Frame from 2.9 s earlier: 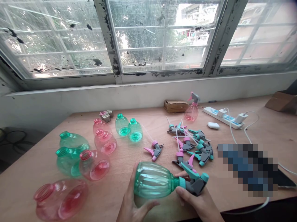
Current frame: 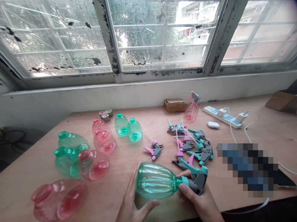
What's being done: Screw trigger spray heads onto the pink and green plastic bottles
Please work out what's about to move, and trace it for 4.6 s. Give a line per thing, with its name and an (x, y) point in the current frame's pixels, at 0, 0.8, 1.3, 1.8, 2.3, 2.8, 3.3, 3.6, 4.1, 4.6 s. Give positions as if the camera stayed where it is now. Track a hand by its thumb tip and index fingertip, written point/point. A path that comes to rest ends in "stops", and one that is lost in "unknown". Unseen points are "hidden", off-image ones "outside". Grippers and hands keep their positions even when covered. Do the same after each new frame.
left hand: (156, 196)/(140, 166) (154, 195)/(139, 165) (156, 196)/(142, 167) (154, 196)/(142, 168) (153, 195)/(142, 168) (156, 195)/(142, 166) (156, 196)/(144, 169) (158, 200)/(138, 166) (158, 204)/(138, 166) (158, 203)/(138, 166)

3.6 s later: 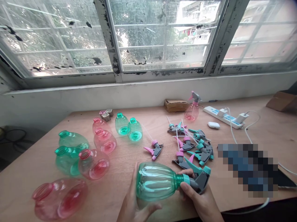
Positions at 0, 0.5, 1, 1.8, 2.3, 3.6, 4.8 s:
green plastic bottle: (157, 181) (158, 182) (158, 182) (157, 179) (157, 178) (159, 177) (160, 176)
left hand: (158, 199)/(138, 165) (157, 203)/(139, 165) (158, 203)/(138, 165) (154, 193)/(140, 165) (152, 191)/(139, 165) (154, 192)/(143, 166) (152, 189)/(145, 165)

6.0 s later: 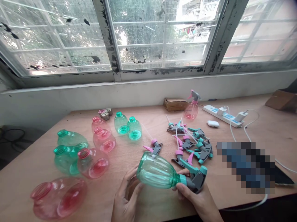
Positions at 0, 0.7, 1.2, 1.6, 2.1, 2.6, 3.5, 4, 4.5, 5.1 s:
green plastic bottle: (157, 171) (159, 173) (158, 174) (161, 175) (158, 174) (155, 173) (147, 184) (163, 169) (177, 106) (175, 111)
teal and grey trigger spray head: (195, 179) (197, 178) (197, 179) (203, 180) (198, 180) (193, 189) (185, 192) (198, 161) (178, 95) (176, 97)
left hand: (142, 182)/(140, 171) (148, 188)/(142, 168) (149, 188)/(143, 170) (149, 189)/(145, 171) (147, 187)/(141, 168) (143, 185)/(138, 167) (135, 177)/(134, 164) (138, 184)/(135, 164) (140, 184)/(139, 167) (140, 185)/(143, 171)
right hand: (178, 183)/(178, 178) (178, 181)/(179, 178) (177, 182)/(179, 176) (182, 182)/(181, 176) (179, 184)/(179, 182) (172, 190)/(172, 179) (167, 196)/(170, 191) (187, 163)/(189, 159) (177, 97)/(179, 96) (175, 100)/(181, 92)

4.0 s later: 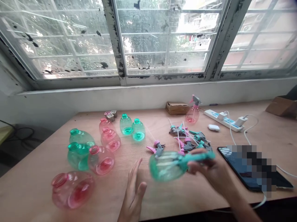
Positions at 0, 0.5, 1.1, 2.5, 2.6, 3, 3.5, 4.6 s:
green plastic bottle: (166, 166) (179, 109) (177, 114) (179, 112) stops
teal and grey trigger spray head: (199, 158) (180, 99) (179, 100) (183, 98) stops
pink plastic bottle: (73, 189) (73, 189) (73, 189) (119, 168) (140, 166) (147, 164) (152, 166) (155, 169)
pink and grey trigger spray head: (158, 149) (158, 149) (158, 149) (184, 155) (202, 158) (218, 166) (200, 166) (190, 174)
left hand: (143, 179)/(140, 162) (145, 179)/(144, 164) (145, 179)/(148, 168) (136, 174)/(113, 159) (144, 172)/(130, 158) (146, 174)/(143, 158) (154, 178)/(150, 160) (154, 177)/(141, 160)
right hand: (188, 160)/(191, 157) (179, 101)/(181, 100) (177, 104)/(183, 96) (188, 162)/(182, 156) (217, 159)/(200, 155) (236, 162)/(224, 164) (214, 158)/(204, 158) (173, 172)/(174, 172)

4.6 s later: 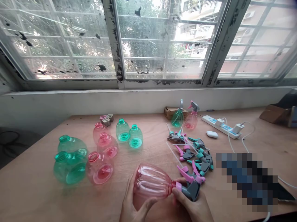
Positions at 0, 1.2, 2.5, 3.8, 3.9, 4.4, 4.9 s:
pink and grey trigger spray head: (191, 187) (195, 189) (197, 188) stops
left hand: (152, 193)/(138, 171) (156, 204)/(140, 171) (157, 200)/(140, 172) (155, 196)/(139, 172) (156, 197)/(139, 171) stops
right hand: (174, 187)/(175, 186) (177, 189)/(178, 189) (179, 187)/(179, 190) (177, 188)/(176, 186) (177, 187)/(176, 184) (181, 184)/(180, 184) (179, 187)/(178, 186)

